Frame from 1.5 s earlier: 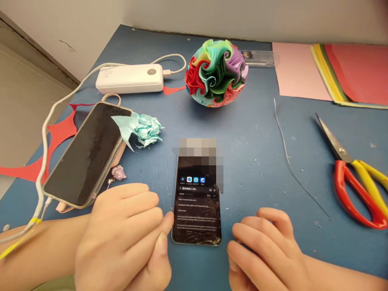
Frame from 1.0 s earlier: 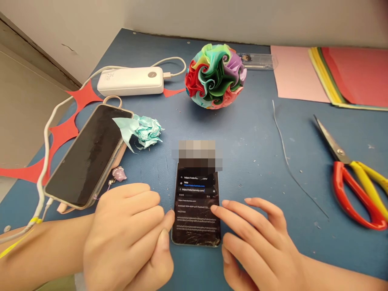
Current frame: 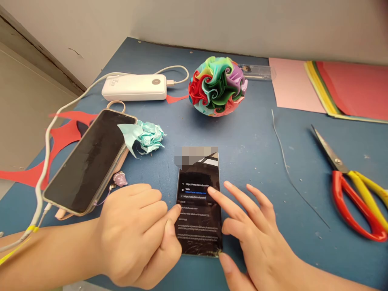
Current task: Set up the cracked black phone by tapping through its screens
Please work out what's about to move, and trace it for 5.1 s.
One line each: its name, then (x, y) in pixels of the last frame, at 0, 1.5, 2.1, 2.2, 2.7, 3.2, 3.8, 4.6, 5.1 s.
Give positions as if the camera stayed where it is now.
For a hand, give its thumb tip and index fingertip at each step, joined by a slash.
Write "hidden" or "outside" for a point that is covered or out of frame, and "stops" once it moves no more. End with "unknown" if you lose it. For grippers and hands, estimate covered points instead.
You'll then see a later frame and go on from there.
left hand: (165, 220)/(179, 217) (174, 219)/(193, 201) (170, 211)/(188, 197) (170, 211)/(188, 198) (170, 204)/(183, 196) (170, 201)/(183, 190) (162, 225)/(188, 218) (174, 257)/(179, 262) (159, 250)/(167, 272)
right hand: (225, 245)/(222, 236) (241, 227)/(241, 220) (241, 226)/(242, 220) (241, 225)/(242, 219) (241, 225)/(240, 216) (220, 253)/(217, 230) (223, 248)/(228, 228) (246, 252)/(225, 244) unknown

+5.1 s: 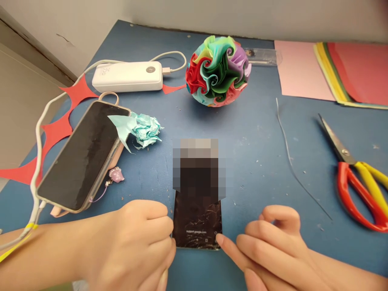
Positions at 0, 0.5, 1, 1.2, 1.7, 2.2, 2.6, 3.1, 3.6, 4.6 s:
left hand: (157, 246)/(166, 266) (160, 249)/(155, 286) (160, 250)/(158, 276) (161, 258)/(168, 272) (160, 255)/(174, 267) (160, 249)/(166, 276) (157, 251)/(164, 276) (159, 254)/(176, 267) (162, 247)/(176, 257) (168, 242)/(171, 255)

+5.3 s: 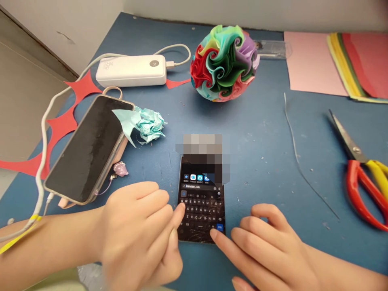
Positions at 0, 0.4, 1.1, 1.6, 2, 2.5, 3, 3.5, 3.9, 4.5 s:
left hand: (187, 228)/(182, 213) (176, 229)/(172, 234) (212, 289)/(186, 257) unknown
right hand: (239, 273)/(215, 234) (244, 262)/(220, 233) (250, 256)/(225, 231) (236, 261)/(222, 225) (228, 247)/(217, 215) (235, 223)/(219, 200) (235, 212)/(220, 189) (237, 212)/(220, 193) (242, 203)/(228, 182) (228, 205)/(205, 188)

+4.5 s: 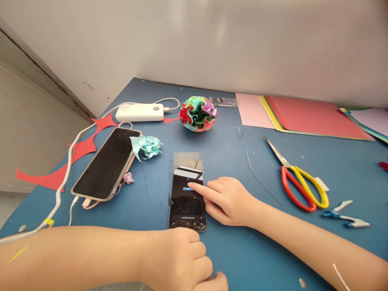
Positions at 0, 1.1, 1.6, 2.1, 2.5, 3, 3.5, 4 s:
right hand: (207, 199)/(191, 187) (211, 184)/(201, 173) (212, 186)/(201, 178) (214, 188)/(202, 181) (213, 188)/(201, 182) (212, 189)/(205, 183) (204, 190)/(202, 169) (210, 194)/(200, 187)

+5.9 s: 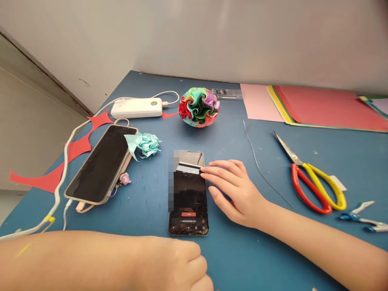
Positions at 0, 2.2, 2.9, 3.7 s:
stack of colored paper sheets: (307, 107) (307, 107) (314, 108) (298, 116)
right hand: (212, 189)/(202, 177) (248, 119)/(253, 112) (260, 113)/(267, 106) (247, 138)/(248, 129)

